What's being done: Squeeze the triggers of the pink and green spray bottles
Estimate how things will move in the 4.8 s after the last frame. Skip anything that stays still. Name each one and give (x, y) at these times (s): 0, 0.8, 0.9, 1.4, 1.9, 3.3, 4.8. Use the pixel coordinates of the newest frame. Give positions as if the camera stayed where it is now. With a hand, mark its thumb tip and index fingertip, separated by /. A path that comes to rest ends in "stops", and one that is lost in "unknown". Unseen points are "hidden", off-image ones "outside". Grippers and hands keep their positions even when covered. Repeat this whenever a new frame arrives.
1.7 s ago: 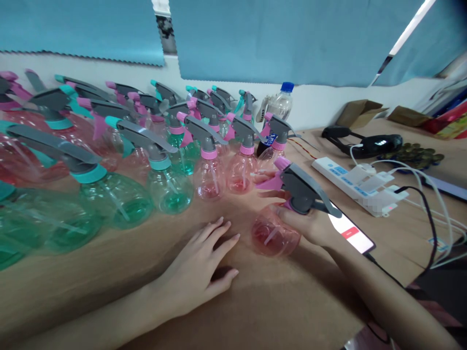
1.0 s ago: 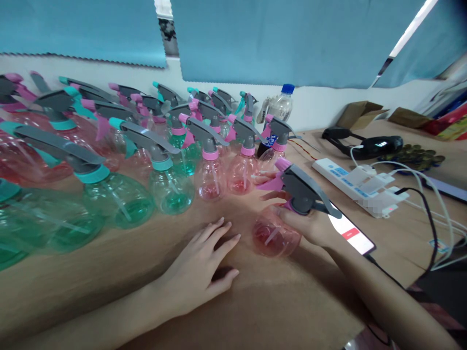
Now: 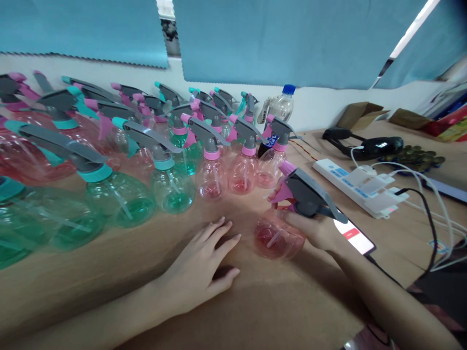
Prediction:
right hand: (283, 212)/(289, 215) (276, 210)/(266, 200) (273, 208)/(263, 192) (269, 208)/(261, 184) (269, 209)/(261, 182) (271, 208)/(263, 192) (276, 209)/(274, 208)

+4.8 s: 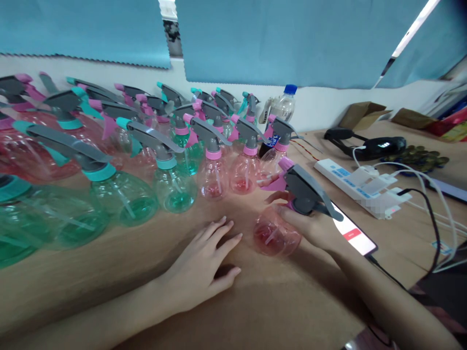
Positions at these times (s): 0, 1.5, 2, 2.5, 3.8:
left hand: (236, 269)/(242, 239) (235, 270)/(241, 239) (236, 267)/(241, 238) (237, 260)/(240, 234) (239, 195)/(239, 188)

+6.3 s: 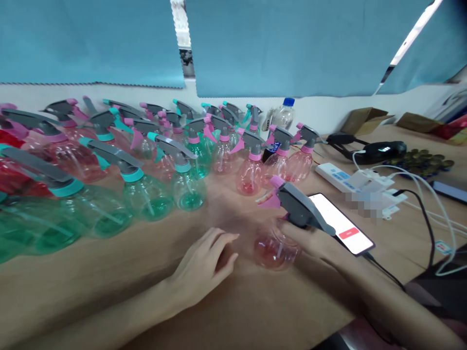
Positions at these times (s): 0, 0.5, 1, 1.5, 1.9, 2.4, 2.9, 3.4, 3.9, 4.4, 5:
pink spray bottle with grey head: (284, 225) (289, 225) (290, 222) (291, 220) (291, 219) (294, 220) stops

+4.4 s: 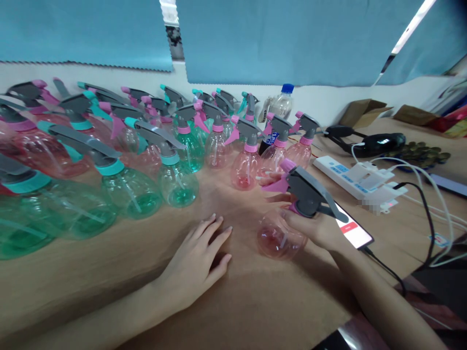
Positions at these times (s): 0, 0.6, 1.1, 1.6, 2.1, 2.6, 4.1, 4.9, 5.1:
right hand: (276, 211)/(271, 177) (279, 214)/(268, 186) (281, 213)/(274, 202) (279, 212)/(270, 192) (276, 210)/(270, 188) (274, 211)/(273, 181) (276, 212)/(278, 210) (277, 214)/(284, 219) (276, 213)/(273, 210)

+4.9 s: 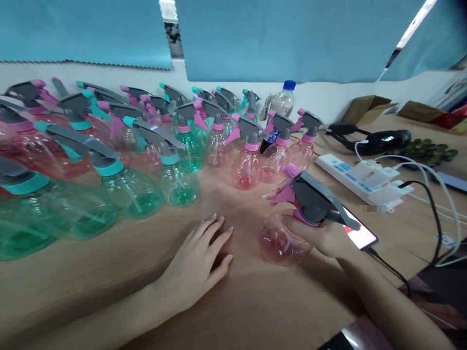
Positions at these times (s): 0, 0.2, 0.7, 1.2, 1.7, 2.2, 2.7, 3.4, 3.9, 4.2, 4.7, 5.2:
pink spray bottle with grey head: (295, 226) (294, 225) (292, 224) (292, 224) (292, 224) (291, 224) (294, 224) (294, 226) (292, 226) (290, 224) (278, 218) (278, 215)
right hand: (280, 214)/(286, 219) (278, 213)/(275, 209) (274, 214)/(274, 216) (275, 215)/(274, 213) (271, 213)/(273, 216) (271, 214)/(269, 205) (277, 213)/(279, 218) (276, 215)/(278, 223) (274, 216)/(271, 213) (268, 217)/(267, 208) (277, 220)/(273, 184) (275, 244)/(293, 205)

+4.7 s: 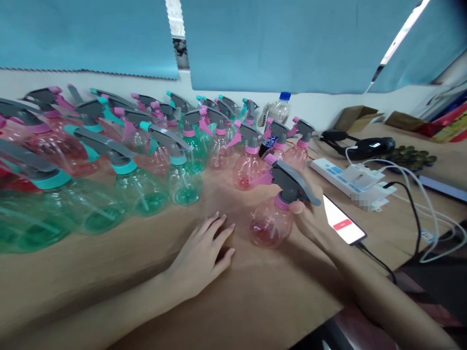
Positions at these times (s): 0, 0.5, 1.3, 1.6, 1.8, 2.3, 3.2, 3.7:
pink spray bottle with grey head: (277, 210) (277, 209) (225, 172) (219, 167) stops
pink spray bottle with grey head: (248, 160) (248, 160) (248, 160) (248, 160) (248, 160) (248, 160) (256, 173) (278, 201)
right hand: (275, 210)/(271, 182) (274, 236)/(289, 201) (215, 184)/(226, 163) (211, 178)/(222, 157) (213, 178)/(224, 154) (261, 166)/(271, 155) (254, 185)/(266, 170) (271, 209)/(270, 178)

